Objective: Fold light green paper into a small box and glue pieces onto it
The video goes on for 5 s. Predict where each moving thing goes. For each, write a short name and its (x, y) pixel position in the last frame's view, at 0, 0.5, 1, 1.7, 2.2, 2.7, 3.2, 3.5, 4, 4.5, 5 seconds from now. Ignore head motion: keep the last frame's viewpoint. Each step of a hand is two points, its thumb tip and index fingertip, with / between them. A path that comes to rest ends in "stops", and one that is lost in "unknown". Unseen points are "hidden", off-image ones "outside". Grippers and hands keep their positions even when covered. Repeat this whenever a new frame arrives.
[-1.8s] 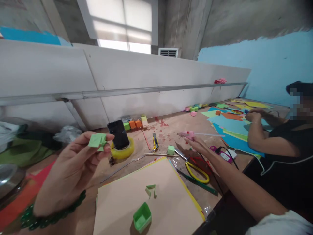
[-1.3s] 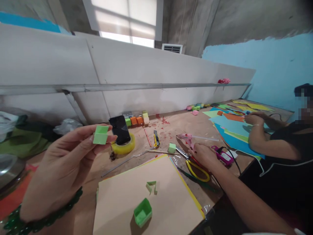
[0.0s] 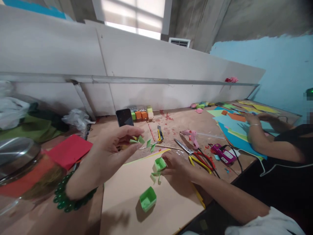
folded light green paper strip: (144, 143) (147, 144) (147, 145) (157, 153) (160, 159) (160, 161) stops
thin wooden stick: (169, 148) (169, 148) (169, 148) (183, 147) (193, 146) (184, 151) (182, 154) (183, 155) (182, 157) (183, 155) (200, 155)
left hand: (141, 143)/(142, 135) (140, 144)/(145, 139) (141, 145)/(144, 137) (154, 151)/(156, 151) (160, 157)/(160, 157) (159, 161)/(160, 162) (159, 168)/(166, 156) (158, 168)/(161, 168) stops
right hand: (161, 172)/(163, 165) (161, 160)/(163, 160) (160, 159)/(164, 158) (173, 136)/(169, 136) (191, 147)/(189, 148) (181, 153)/(179, 155) (178, 157)/(175, 158) (179, 157)/(177, 158) (178, 160)/(175, 161) (179, 159)/(175, 159) (194, 154)/(191, 155)

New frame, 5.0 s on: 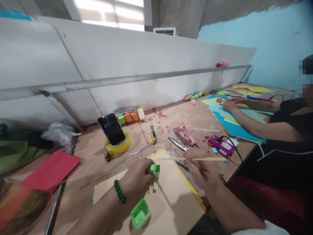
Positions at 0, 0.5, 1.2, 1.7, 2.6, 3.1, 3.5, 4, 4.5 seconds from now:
folded light green paper strip: (154, 169) (154, 168) (154, 168) (157, 177) (150, 159) (146, 150) (143, 152) (146, 150) (150, 151)
small light green paper box: (155, 171) (145, 153) (155, 156) (154, 163) (144, 155) (138, 150) (135, 150) (137, 150) (140, 154)
thin wooden stick: (191, 159) (165, 161) (167, 169) (167, 168) (165, 168) stops
pink hot glue gun: (186, 133) (186, 133) (186, 133) (186, 133) (186, 133) (186, 133) (187, 136) (189, 139) (175, 159)
left hand: (151, 175)/(154, 174) (146, 155)/(145, 152) (150, 166)/(152, 146) (160, 168)/(162, 155) (153, 162)/(149, 150) (147, 155)/(142, 149) (143, 155)/(141, 147) (147, 155)/(140, 145) (150, 158)/(142, 147)
right hand: (185, 158)/(181, 160) (171, 162)/(163, 164) (160, 161)/(161, 143) (164, 165)/(158, 150) (164, 159)/(165, 162) (182, 144)/(182, 144) unknown

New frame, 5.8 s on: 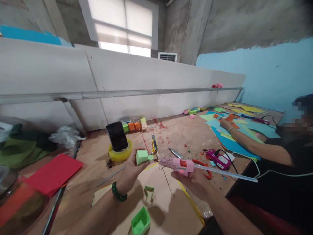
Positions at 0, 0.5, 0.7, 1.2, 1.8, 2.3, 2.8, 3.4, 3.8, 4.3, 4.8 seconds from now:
folded light green paper strip: (151, 158) (151, 159) (150, 157) (150, 156) (143, 171) (136, 190) (149, 196) hidden hidden hidden (148, 200)
small light green paper box: (142, 157) (143, 158) (142, 157) (141, 156) (133, 168) (125, 187) (139, 185) (146, 185) (149, 193) (153, 197) (137, 197)
larger open green paper box: (140, 221) (140, 221) (140, 221) (140, 221) (140, 221) (151, 222) stops
pink hot glue gun: (180, 166) (187, 133) (186, 137) (184, 146) stops
left hand: (151, 162)/(145, 152) (152, 163)/(146, 152) (151, 162)/(145, 151) (150, 160)/(145, 150) (141, 176)/(139, 160) (136, 197)/(134, 177) (151, 196)/(148, 178) (157, 186)/(155, 182) (153, 187)/(155, 192) (154, 214)/(156, 174) (145, 204)/(145, 190)
right hand: (172, 172)/(163, 162) (181, 136)/(181, 138) unknown

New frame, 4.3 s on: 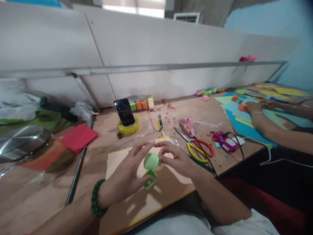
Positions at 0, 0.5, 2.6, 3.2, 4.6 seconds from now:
folded light green paper strip: hidden (146, 163) (149, 173) (152, 175) (153, 177)
small light green paper box: (152, 161) (137, 160) (142, 170) (145, 172) (146, 174)
thin wooden stick: (164, 147) (164, 147) (169, 147) (175, 160) (172, 157)
left hand: (152, 173)/(156, 144) (143, 165)/(144, 155) (146, 175)/(148, 168) (148, 175)/(151, 171) (151, 178)/(152, 172)
right hand: (157, 158)/(160, 163) (160, 170)/(161, 166) (168, 153)/(167, 153) (179, 163)/(176, 166) (171, 161)/(170, 163)

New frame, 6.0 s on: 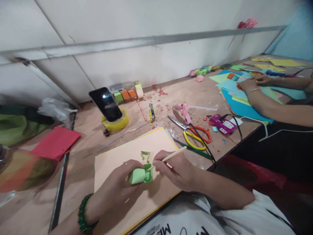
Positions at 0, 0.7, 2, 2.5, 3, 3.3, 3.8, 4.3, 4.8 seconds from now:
folded light green paper strip: (148, 176) hidden hidden (145, 174) (133, 164) (136, 164) hidden hidden hidden
small light green paper box: (138, 176) (138, 175) (137, 176) (135, 173) (121, 166) (124, 167) (130, 165) (133, 168) (133, 172)
larger open green paper box: (148, 173) (148, 173) (148, 173) (148, 171) (142, 159) (145, 161) (144, 165) (145, 169) (145, 170)
thin wooden stick: (169, 157) (158, 171) (156, 173) (212, 167) (158, 154) stops
left hand: (142, 179)/(146, 173) (141, 180)/(144, 177) (142, 180)/(144, 175) (135, 180)/(143, 168) (134, 170)/(131, 157) (136, 173)/(133, 157) (131, 171)/(132, 146) (133, 175)/(138, 152) (133, 178)/(139, 164)
right hand: (156, 163)/(155, 171) (148, 174)/(150, 179) (147, 175)/(147, 180) (180, 160)/(173, 164) (169, 160)/(158, 145) (146, 170)/(144, 153) (145, 173)/(142, 158) (147, 171)/(142, 159) (147, 171)/(142, 161)

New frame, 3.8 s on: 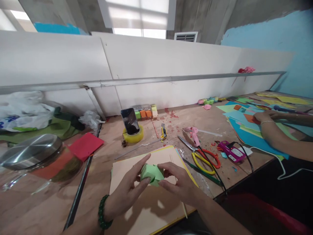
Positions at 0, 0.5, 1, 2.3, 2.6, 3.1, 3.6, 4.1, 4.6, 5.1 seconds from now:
small light green paper box: (148, 172) (150, 174) (150, 177) (150, 180) (148, 180) (148, 178) (147, 179) (147, 177) (147, 177) (149, 175)
larger open green paper box: (156, 176) (157, 180) (158, 181) (157, 183) (155, 183) stops
left hand: (148, 177)/(150, 156) (150, 180)/(154, 161) (150, 182)/(155, 172) (150, 177)/(158, 174) (150, 177)/(158, 172) (150, 177)/(156, 171) (149, 179)/(157, 173) (150, 177)/(156, 171) (149, 178)/(156, 171) (151, 179)/(153, 161)
right hand: (159, 181)/(156, 168) (161, 179)/(157, 170) (162, 179)/(157, 171) (162, 183)/(156, 175) (160, 185)/(154, 176) (160, 185)/(154, 177) stops

